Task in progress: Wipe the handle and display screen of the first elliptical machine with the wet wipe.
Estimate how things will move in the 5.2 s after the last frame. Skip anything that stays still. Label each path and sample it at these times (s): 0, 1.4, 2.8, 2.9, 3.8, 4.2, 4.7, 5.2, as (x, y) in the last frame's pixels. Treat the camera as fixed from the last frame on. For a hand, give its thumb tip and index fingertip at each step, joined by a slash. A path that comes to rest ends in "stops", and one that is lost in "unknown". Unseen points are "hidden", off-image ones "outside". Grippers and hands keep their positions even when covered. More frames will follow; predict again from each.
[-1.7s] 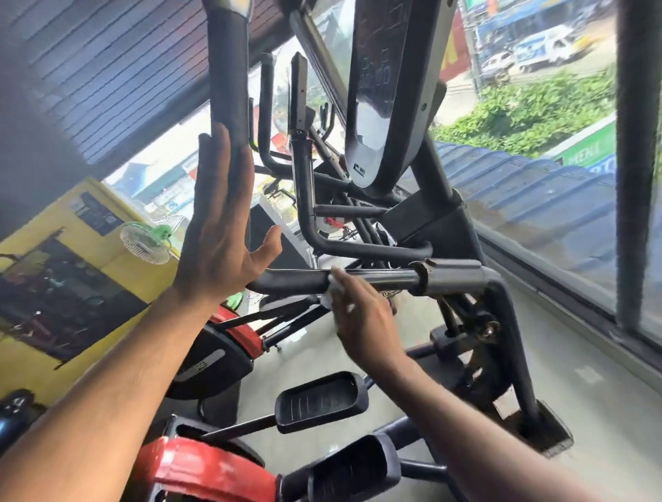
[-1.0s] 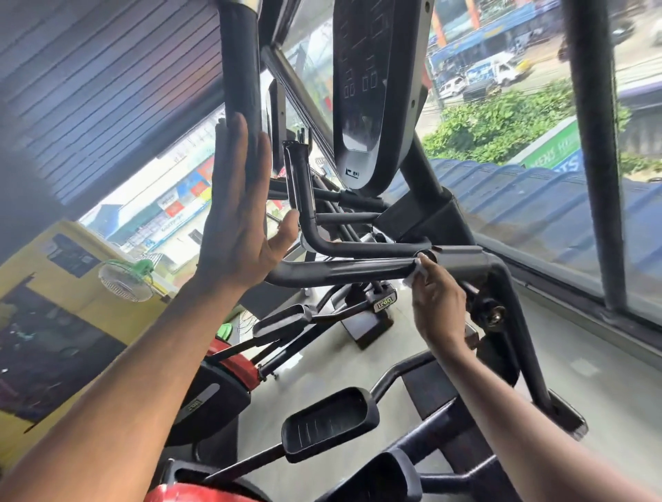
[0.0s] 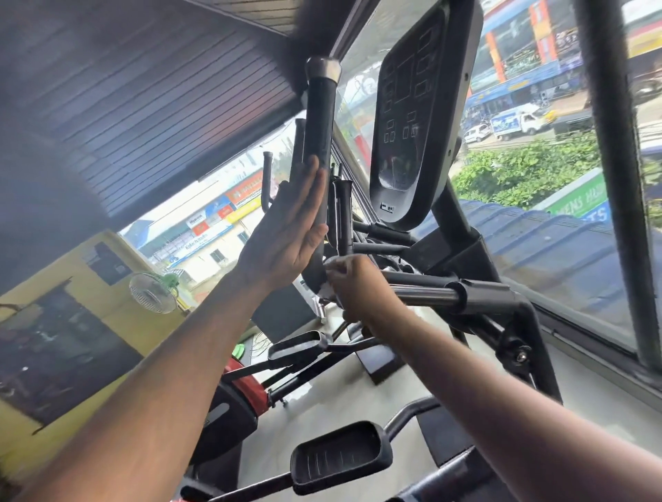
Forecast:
white wet wipe: (328, 287) (330, 86) (317, 211) (314, 224) (318, 204) (319, 248) (331, 274) (310, 170)
left hand: (323, 218)/(315, 173) (338, 231)/(290, 201) (334, 89)/(321, 58) (328, 103)/(320, 57) (340, 116)/(318, 55) (337, 117)/(319, 56) (332, 128)/(312, 65) (309, 227)/(267, 168)
right hand: (337, 271)/(329, 285) (352, 83)/(326, 85) (316, 210)/(310, 211) (313, 220)/(309, 224) (318, 194)/(305, 192) (321, 242)/(312, 251) (334, 263)/(326, 278) (324, 184)/(304, 175)

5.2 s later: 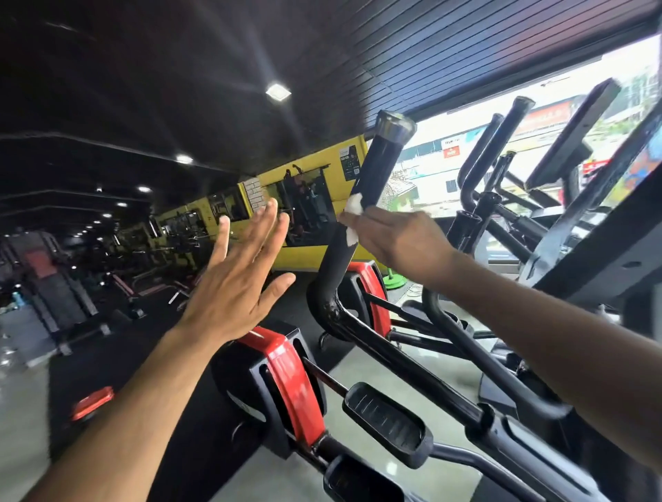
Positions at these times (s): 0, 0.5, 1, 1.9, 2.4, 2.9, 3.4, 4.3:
white wet wipe: (353, 216) (319, 290) (343, 292) (470, 425) (434, 414) (310, 294) (341, 336) (410, 257)
left hand: (292, 272)/(280, 215) (339, 243)/(353, 188) (361, 229)/(392, 189) (337, 296)/(331, 249) unknown
right hand: (361, 234)/(342, 220) (345, 305)/(313, 294) (349, 292)/(349, 279) (479, 429)/(470, 417) (432, 420)/(428, 421) (314, 307)/(297, 295) (342, 343)/(339, 327) (406, 254)/(417, 246)

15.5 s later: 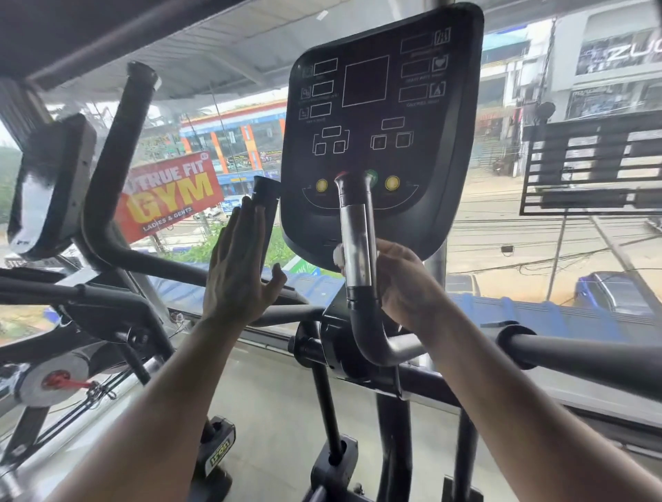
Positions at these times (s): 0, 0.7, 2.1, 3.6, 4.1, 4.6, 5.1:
white wet wipe: (340, 257) (385, 323) (413, 349) hidden hidden (436, 353) (431, 354)
left hand: (280, 258)/(251, 216) (275, 264)/(256, 210) (385, 260)/(378, 195) (380, 258)/(378, 194) stops
right hand: (354, 252)/(339, 252) (388, 317)/(386, 299) (419, 353)/(415, 340) (433, 329)/(420, 327) (421, 329)/(420, 338) (434, 359)/(423, 350) (434, 351)/(430, 354)

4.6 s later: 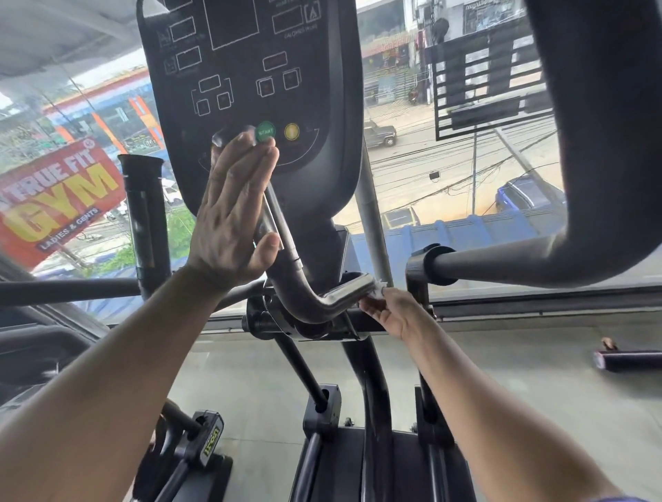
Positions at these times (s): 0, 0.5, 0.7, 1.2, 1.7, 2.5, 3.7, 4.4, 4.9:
white wet wipe: (378, 291) (371, 294) (356, 305) (290, 302) (301, 309) (285, 315) (341, 277) (350, 271) (370, 270)
left hand: (279, 219)/(264, 148) (277, 218)/(261, 148) (284, 219)/(265, 147) (280, 220)/(287, 147) (280, 195)/(282, 135) (277, 196)/(280, 133) (276, 200)/(275, 134) (284, 202)/(281, 138) (282, 200)/(278, 138)
right hand: (377, 297)/(365, 291) (373, 290)/(370, 294) (355, 299)/(357, 301) (293, 284)/(307, 280) (299, 299)/(302, 293) (292, 306)/(295, 317) (355, 270)/(339, 281) (357, 268)/(353, 266) (373, 275)/(372, 279)

